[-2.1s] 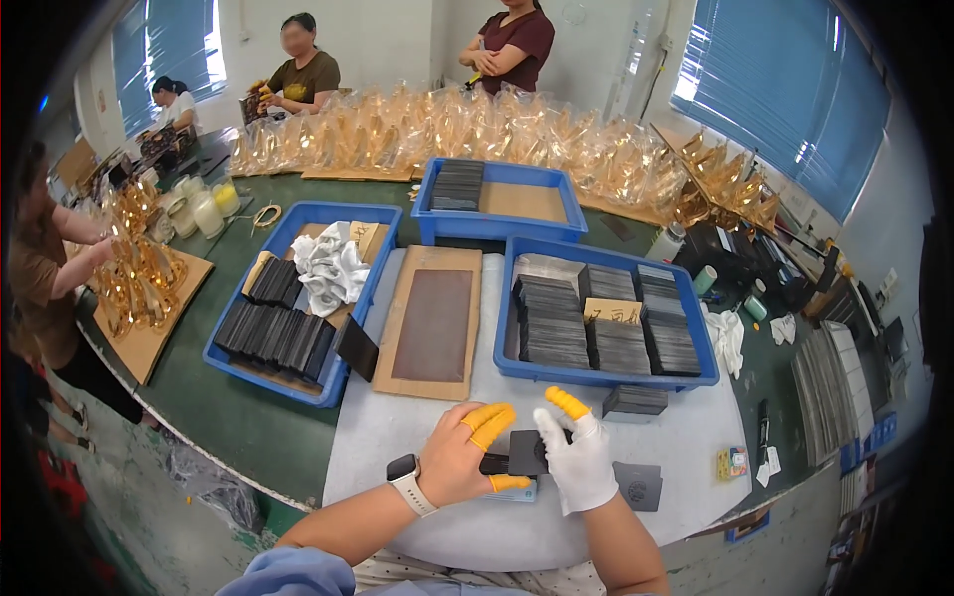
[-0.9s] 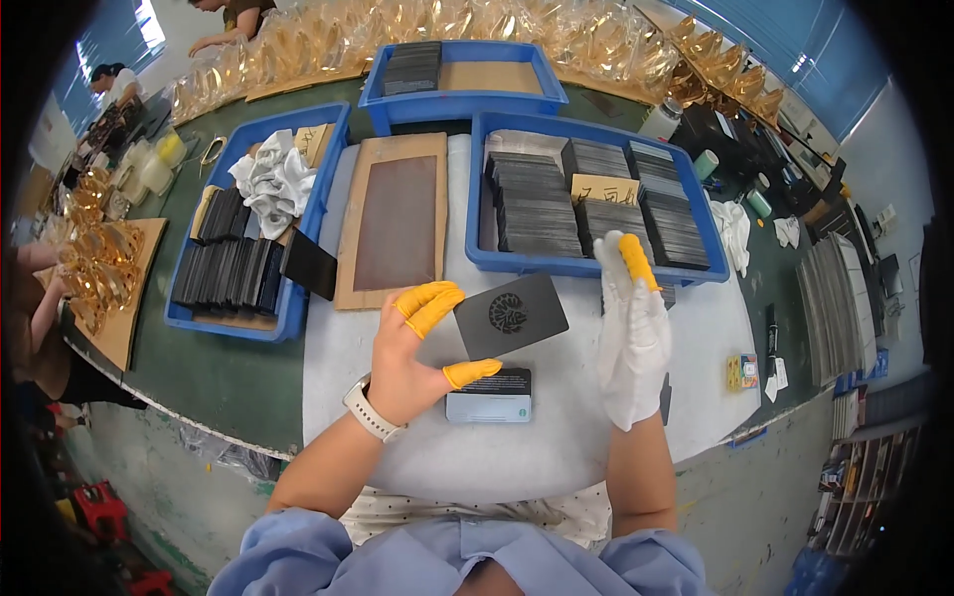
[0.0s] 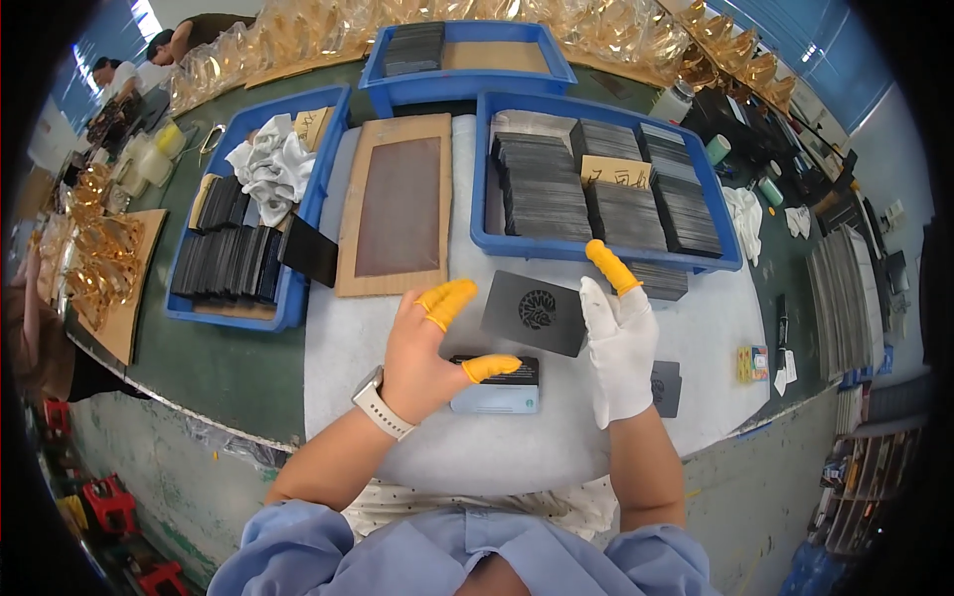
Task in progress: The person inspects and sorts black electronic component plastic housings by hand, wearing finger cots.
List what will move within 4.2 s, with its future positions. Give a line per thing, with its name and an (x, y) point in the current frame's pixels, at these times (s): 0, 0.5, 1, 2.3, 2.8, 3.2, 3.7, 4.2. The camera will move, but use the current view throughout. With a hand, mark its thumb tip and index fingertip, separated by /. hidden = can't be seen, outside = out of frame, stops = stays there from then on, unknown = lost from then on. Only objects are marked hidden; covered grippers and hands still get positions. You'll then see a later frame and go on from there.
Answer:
black and light blue card with logo: (535, 313) (503, 330) (530, 404) (527, 419) (529, 418) (514, 368) (483, 335) (528, 394)
left hand: (499, 364)/(467, 280) (511, 378)/(467, 281) (519, 432)/(505, 335) (501, 457)/(513, 351) (501, 453)/(512, 350) (502, 412)/(481, 313) (493, 380)/(449, 287) (514, 431)/(498, 333)
right hand: (569, 280)/(581, 241) (507, 328)/(529, 264) (519, 328)/(530, 273) (526, 369)/(505, 305) (546, 359)/(533, 296) (519, 331)/(533, 275) (488, 358)/(530, 252) (562, 284)/(582, 249)

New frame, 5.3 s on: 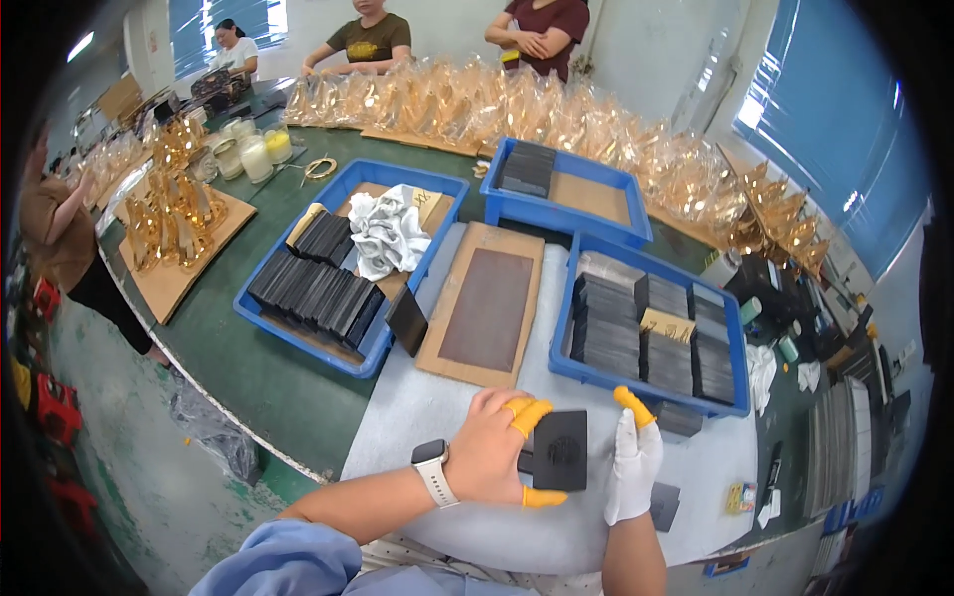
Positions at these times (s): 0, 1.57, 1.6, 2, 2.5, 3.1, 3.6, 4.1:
black and light blue card with logo: (560, 450) (567, 466) (566, 465) (567, 435) (574, 483) (573, 479) (573, 467) (566, 460)
left hand: (547, 484)/(541, 402) (548, 493)/(561, 414) (549, 493)/(560, 412) (558, 487)/(551, 407) (545, 497)/(562, 451) (544, 497)/(563, 456) (545, 488)/(556, 451) (543, 483)/(553, 442)
right hand: (604, 413)/(614, 388) (589, 408)/(593, 382) (583, 410)/(587, 384) (598, 405)/(611, 378) (624, 396)/(630, 371) (591, 422)/(594, 391) (603, 411)/(607, 383) (627, 395)/(632, 376)

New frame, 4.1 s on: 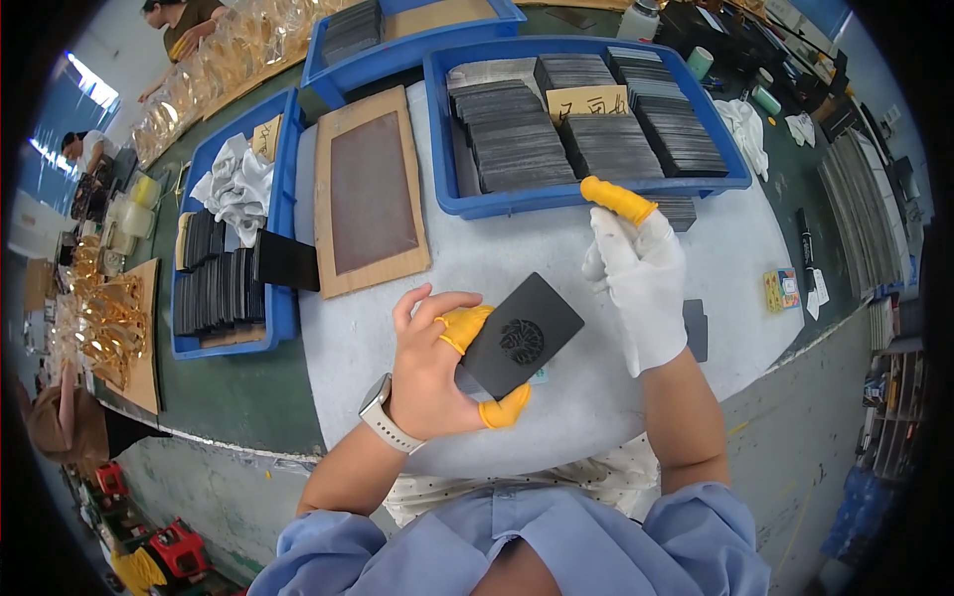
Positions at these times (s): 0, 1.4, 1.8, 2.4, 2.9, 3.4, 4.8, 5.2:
black and light blue card with logo: (522, 337) (533, 276) (501, 291) (521, 333) (516, 330) (517, 293) (504, 272) (469, 346)
left hand: (507, 376)/(492, 322) (495, 338)/(440, 275) (518, 342)/(450, 254) (504, 374)/(502, 307) (497, 373)/(497, 304) (492, 350)/(449, 267) (477, 326)/(432, 257) (518, 369)/(475, 259)
right hand: (570, 218)/(569, 187) (558, 225)/(565, 194) (467, 335)/(475, 272) (542, 236)/(551, 196) (536, 245)/(534, 209) (538, 244)/(541, 199) (566, 217)/(580, 186) (477, 332)/(471, 256)

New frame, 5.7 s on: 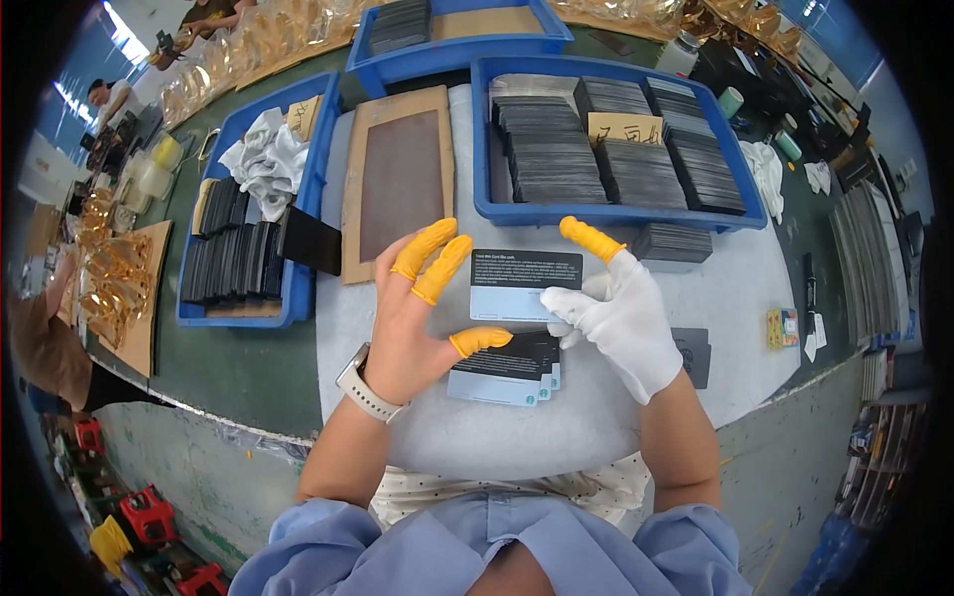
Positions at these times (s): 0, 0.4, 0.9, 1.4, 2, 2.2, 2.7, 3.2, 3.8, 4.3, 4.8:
black and light blue card with logo: (526, 285) (514, 288) (524, 298) (523, 297) (526, 299) (535, 256) (535, 245) stops
black and light blue card with logo: (495, 375) (495, 375) (495, 375) (495, 375) (495, 375) (495, 375) (495, 375) (501, 361) (521, 306) (522, 314) (515, 305)
left hand: (488, 333)/(462, 233) (490, 333)/(461, 249) (498, 337)/(473, 257) (494, 337)/(467, 257) (502, 336)/(480, 259) (490, 339)/(467, 254) (448, 395)/(465, 316) (458, 382)/(464, 320) (498, 353)/(469, 283) (502, 359)/(476, 292) (493, 349)/(462, 283)
right hand: (533, 288)/(557, 231) (585, 241)/(600, 215) (543, 262)/(572, 216) (588, 237)/(599, 206) (555, 267)/(571, 219) (559, 255)/(579, 228) (568, 233)/(592, 231) (586, 231)/(598, 229) (564, 253)/(583, 201) (547, 267)/(560, 227) (533, 274)/(549, 225)

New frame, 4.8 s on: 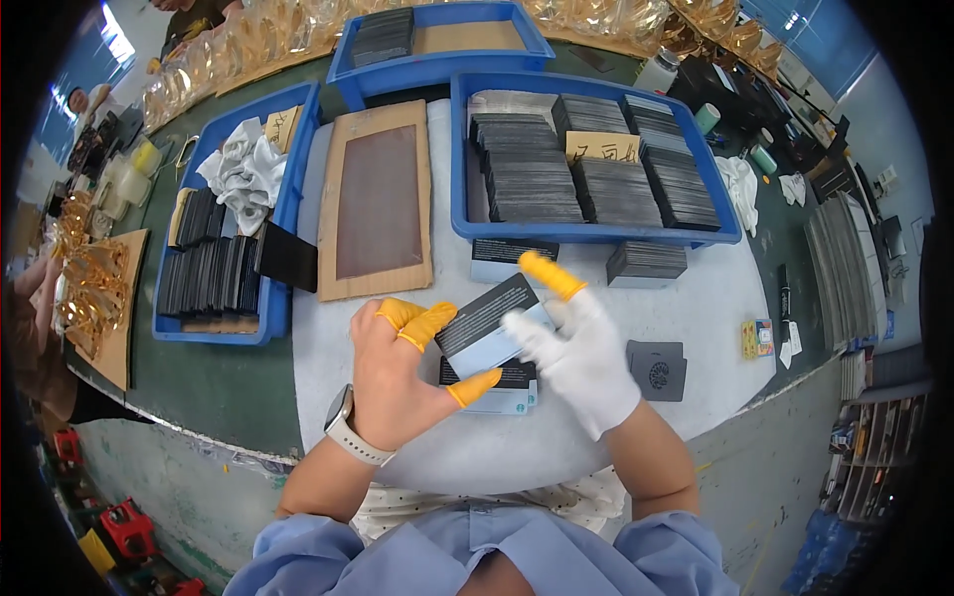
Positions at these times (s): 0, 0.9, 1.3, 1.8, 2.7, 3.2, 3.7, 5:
black and light blue card with logo: (493, 326) (482, 324) (527, 391) (520, 374) (517, 367) (484, 364) (516, 328) (534, 318)
left hand: (471, 368)/(440, 304) (493, 379)/(425, 269) (510, 434)/(500, 327) (507, 420)/(487, 311) (499, 393)/(491, 325) (424, 326)/(501, 349) (484, 374)/(458, 286) (497, 380)/(465, 277)
right hand: (510, 295)/(527, 245) (491, 342)/(517, 263) (554, 268)/(571, 223) (515, 312)/(528, 244) (534, 295)/(538, 247) (498, 352)/(520, 252) (556, 277)/(562, 234) (561, 275)/(580, 228)

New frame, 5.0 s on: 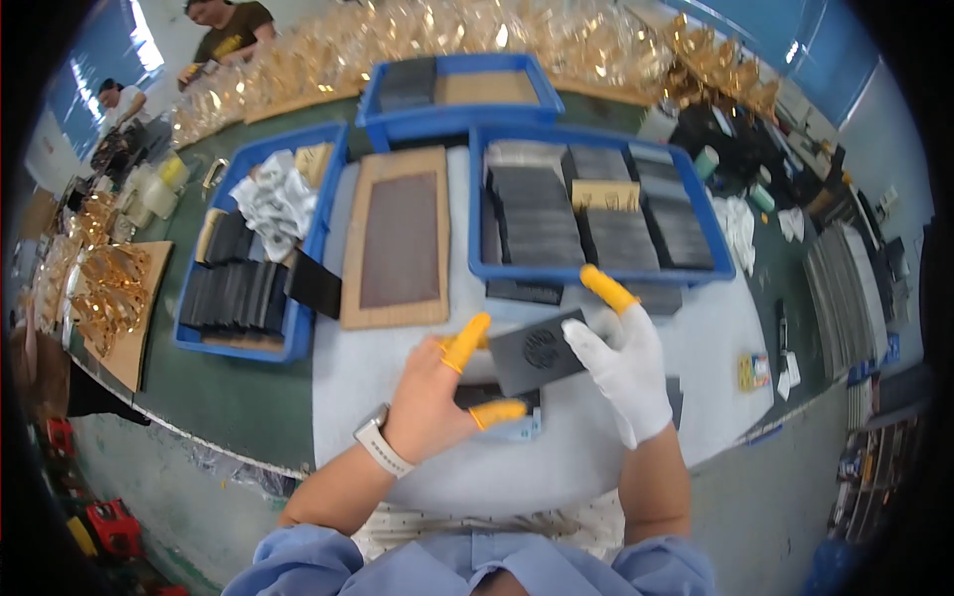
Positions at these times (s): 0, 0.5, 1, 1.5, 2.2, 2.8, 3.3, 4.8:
black and light blue card with logo: (540, 353) (651, 407) stops
black and light blue card with logo: (495, 410) (495, 410) (507, 416) (479, 375) (499, 347) (519, 367) (491, 333) (520, 364)
left hand: (505, 408)/(481, 316) (477, 438)/(483, 388) (489, 430)/(495, 363) (486, 401)/(451, 310) (482, 386)/(433, 289) (495, 403)/(466, 309) (478, 376)/(413, 281) (499, 401)/(467, 305)
right hand: (563, 317)/(582, 276) (669, 391)/(688, 364) (605, 354)/(628, 320) (528, 321)/(545, 277) (534, 314)/(547, 272) (543, 314)/(553, 283) (551, 335)/(528, 289) (488, 367)/(521, 294)

